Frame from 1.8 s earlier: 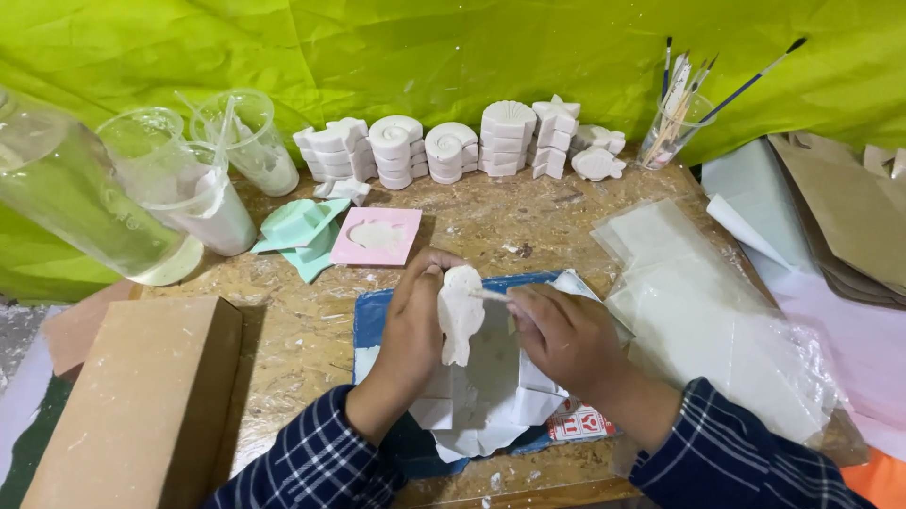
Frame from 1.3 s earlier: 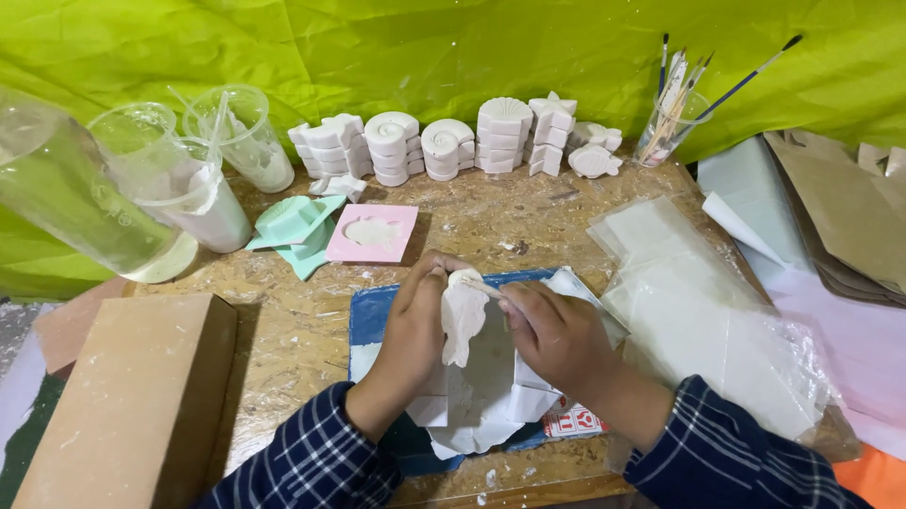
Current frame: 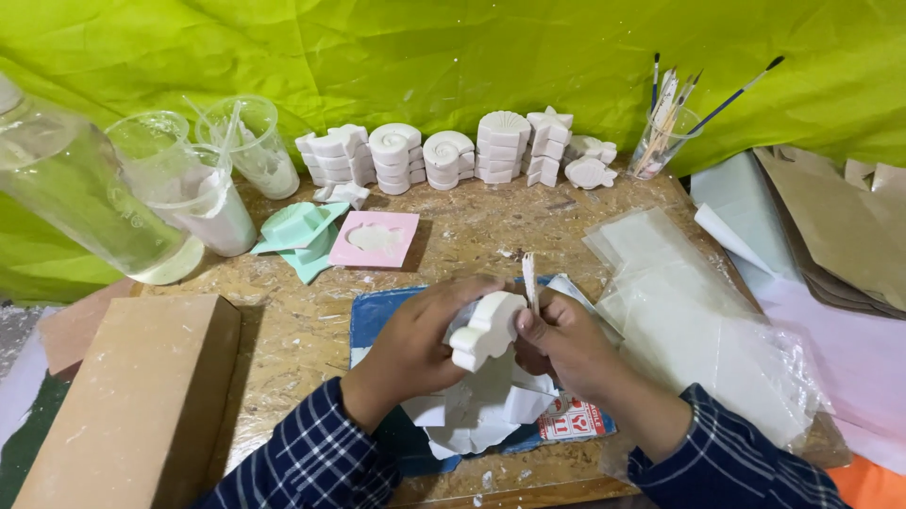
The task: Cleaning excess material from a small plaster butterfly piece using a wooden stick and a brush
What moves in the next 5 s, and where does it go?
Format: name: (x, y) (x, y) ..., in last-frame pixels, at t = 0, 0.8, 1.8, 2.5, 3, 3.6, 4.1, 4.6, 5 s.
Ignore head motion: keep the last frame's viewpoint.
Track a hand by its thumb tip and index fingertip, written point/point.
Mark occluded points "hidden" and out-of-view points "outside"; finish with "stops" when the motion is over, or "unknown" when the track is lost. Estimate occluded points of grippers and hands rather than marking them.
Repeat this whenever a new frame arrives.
small white plaster piece: (487, 328) (456, 295) (443, 288) stops
flat wooden stick: (531, 283) (491, 289) (481, 291) (475, 298) (478, 299) (481, 292) (481, 303) (490, 294) (486, 292)
left hand: (503, 346)/(499, 283) (486, 328)/(468, 271) (477, 315)/(444, 261) (480, 318)/(440, 263) (477, 316)/(436, 262) (485, 322)/(443, 265) (477, 319)/(439, 259) (483, 324)/(450, 264) (477, 327)/(451, 263)
right hand: (516, 304)/(508, 318) (519, 307)/(510, 290) (503, 315)/(499, 309) (500, 322)/(494, 313) (502, 324)/(493, 313) (507, 311)/(502, 307) (507, 317)/(498, 312) (509, 308)/(504, 304) (513, 301)/(505, 298)

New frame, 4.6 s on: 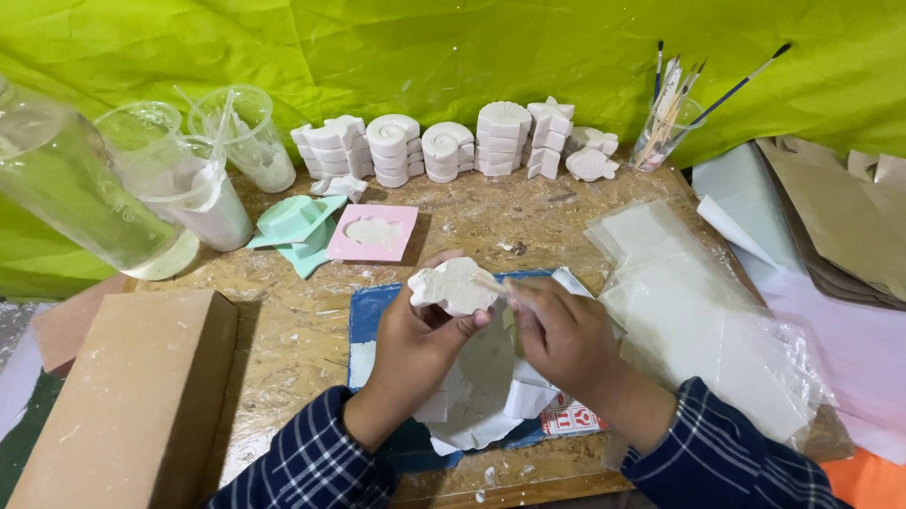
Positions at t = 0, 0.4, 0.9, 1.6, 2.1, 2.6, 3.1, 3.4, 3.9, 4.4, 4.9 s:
small white plaster piece: (453, 286) (451, 281) (448, 278) (473, 298) (463, 284) (456, 282) (431, 257) (434, 257) (455, 278) (450, 299) (438, 293)
flat wooden stick: (494, 286) (490, 284) (489, 289) (496, 279) (490, 288) (555, 254) (537, 269) (530, 267) (528, 265) (471, 295) (460, 309)
left hand: (487, 317)/(453, 256) (482, 319)/(454, 254) (478, 317)/(456, 252) (503, 336)/(493, 277) (487, 322)/(475, 258) (480, 316)/(466, 244) (445, 282)/(439, 255) (445, 276)/(445, 235) (438, 290)/(448, 237) (419, 275)/(461, 253) (404, 270)/(448, 245)
right hand: (514, 300)/(508, 296) (517, 293)/(509, 290) (515, 303)/(508, 298) (521, 289)/(515, 286) (518, 302)/(507, 290) (570, 277)/(558, 260) (554, 288)/(548, 256) (550, 287)/(539, 257) (548, 284)/(535, 253) (502, 306)/(482, 290) (496, 319)/(473, 310)

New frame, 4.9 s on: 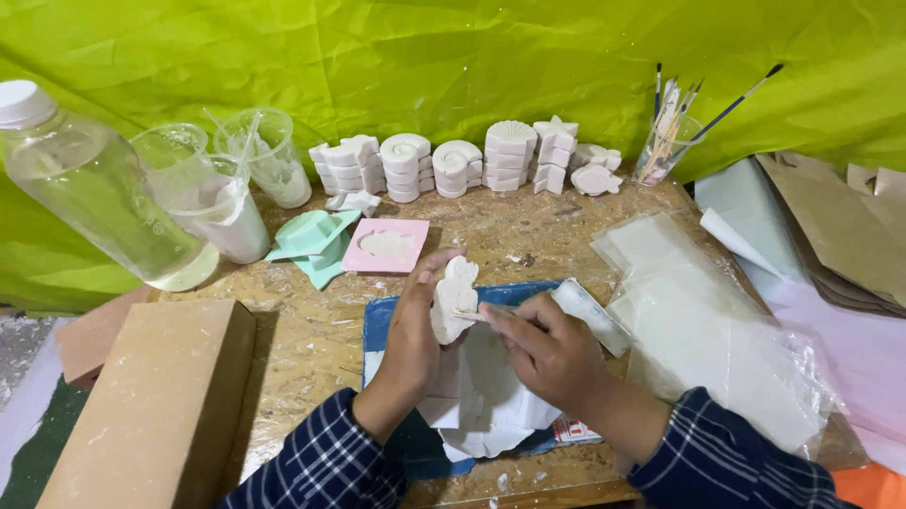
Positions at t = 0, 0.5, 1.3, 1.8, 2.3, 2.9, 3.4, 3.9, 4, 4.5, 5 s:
small white plaster piece: (453, 300) (463, 308) (458, 304) (455, 300) (455, 304) (456, 304) (455, 303) (470, 314) (459, 305) (468, 315) (466, 316)
flat wooden stick: (474, 315) (487, 303) (479, 314) (473, 324) (487, 310) (484, 312) (474, 334) (492, 308) (471, 337) (492, 302) (489, 310)
left hand: (421, 277)/(463, 254) (427, 276)/(469, 259) (427, 279)/(465, 260) (424, 278)/(461, 257) (425, 280)/(461, 261) (427, 278)/(465, 260) (425, 277)/(462, 259) (441, 287)/(481, 268) (428, 278)/(468, 262) (433, 286)/(480, 264) (433, 286)/(481, 264)
right hand: (508, 325)/(487, 316) (514, 320)/(498, 314) (507, 333)/(493, 315) (505, 341)/(487, 318) (515, 325)/(503, 307) (518, 327)/(501, 310) (505, 347)/(489, 326) (522, 325)/(508, 303) (504, 349)/(489, 330) (524, 318)/(503, 310) (520, 322)/(496, 312)

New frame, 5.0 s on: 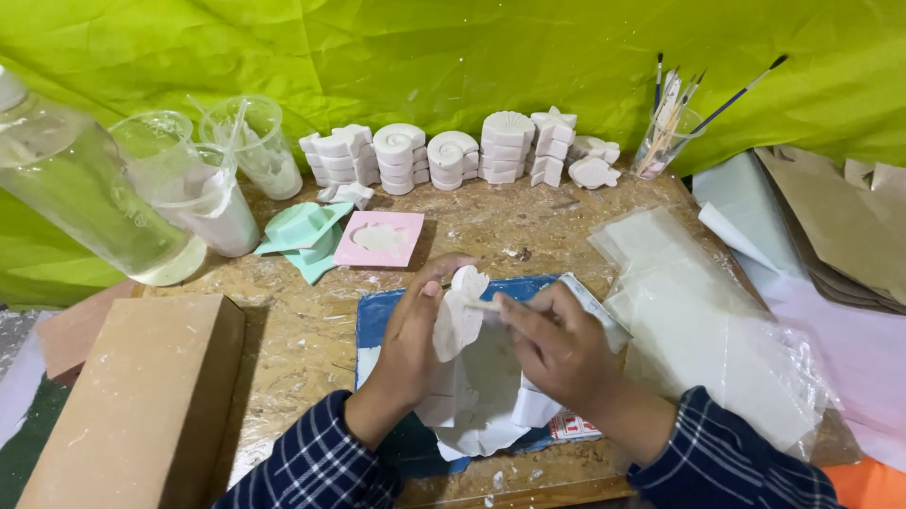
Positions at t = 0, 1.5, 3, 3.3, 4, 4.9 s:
flat wooden stick: (484, 305) (482, 290) (479, 305) (487, 297) (493, 279) (489, 288)
right hand: (515, 317)/(491, 307) (516, 319)/(496, 288) (512, 322)/(491, 314) (514, 320)/(493, 310) (524, 295)/(505, 284) (515, 307)/(502, 284)

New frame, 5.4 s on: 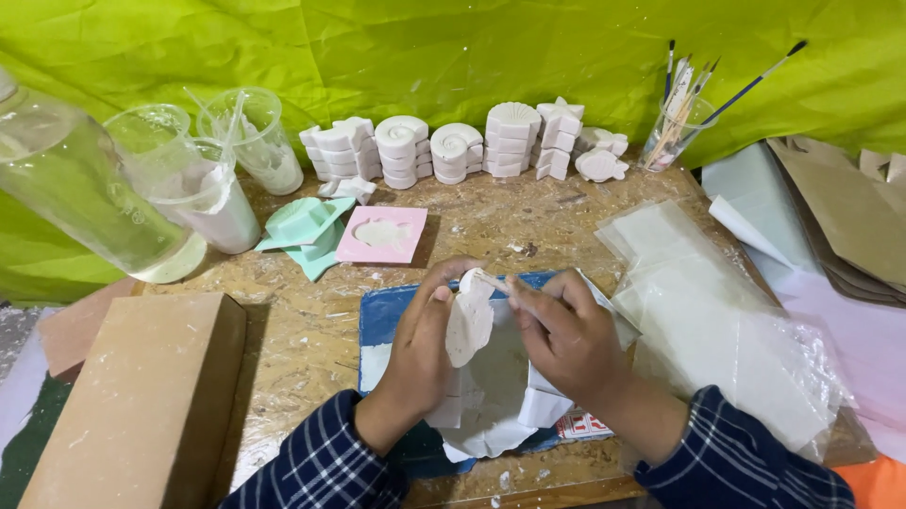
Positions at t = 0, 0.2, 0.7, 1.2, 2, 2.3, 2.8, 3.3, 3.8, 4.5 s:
flat wooden stick: (495, 283) (495, 284) (492, 295) (480, 312) (475, 321) (481, 304) (475, 325) (465, 339) (465, 346) (496, 290)
right hand: (525, 300)/(508, 290) (524, 298)/(507, 291) (524, 312)/(506, 303) (514, 328)/(492, 315) (506, 344)/(491, 318) (508, 325)/(495, 303) (504, 339)/(488, 321) (502, 354)/(481, 346) (501, 357)/(475, 349) (524, 309)/(510, 288)

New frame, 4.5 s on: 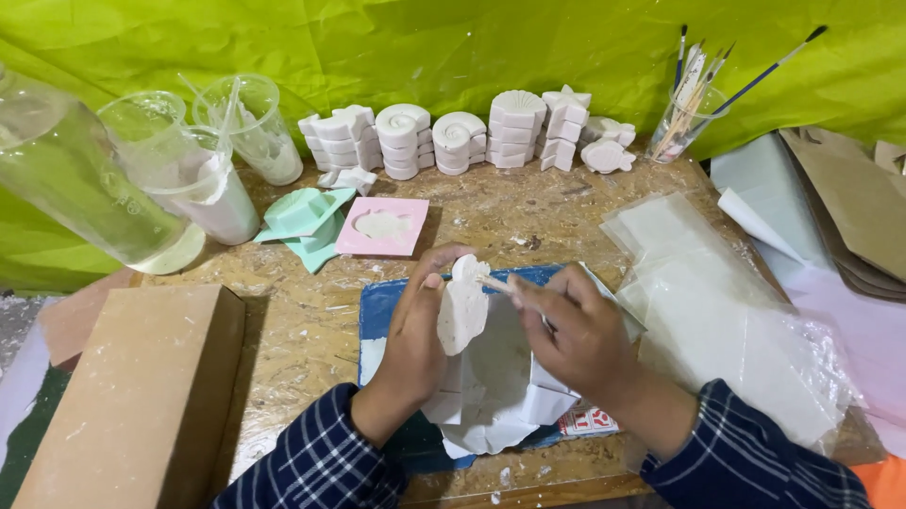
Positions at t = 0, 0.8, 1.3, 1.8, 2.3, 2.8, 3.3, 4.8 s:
small white plaster piece: (463, 304) (452, 298) (468, 300) (493, 310) (482, 324) (480, 322) (472, 317) (498, 329)
flat wooden stick: (498, 284) (489, 309) (560, 255) (567, 287) (558, 294) (553, 277) (563, 246) (573, 238)
folded whitish sandpaper: (613, 304) (613, 304) (613, 304) (600, 309) (618, 308) (590, 274) (641, 225) (540, 344)
clear plastic bag: hidden hidden (703, 390) (703, 390) (702, 390) (690, 383) (692, 360) (718, 344)
left hand: (431, 274)/(476, 255) (420, 268)/(462, 251) (424, 276)/(465, 238) (477, 339)/(507, 275) (442, 299)/(492, 262) (441, 305)/(487, 269) (442, 288)/(487, 262) (476, 309)/(515, 286)
right hand: (527, 304)/(512, 283) (514, 329)/(504, 313) (579, 268)/(564, 245) (582, 332)/(579, 262) (610, 300)/(595, 283) (596, 259)/(584, 258) (645, 210)/(637, 205) (530, 348)/(533, 333)

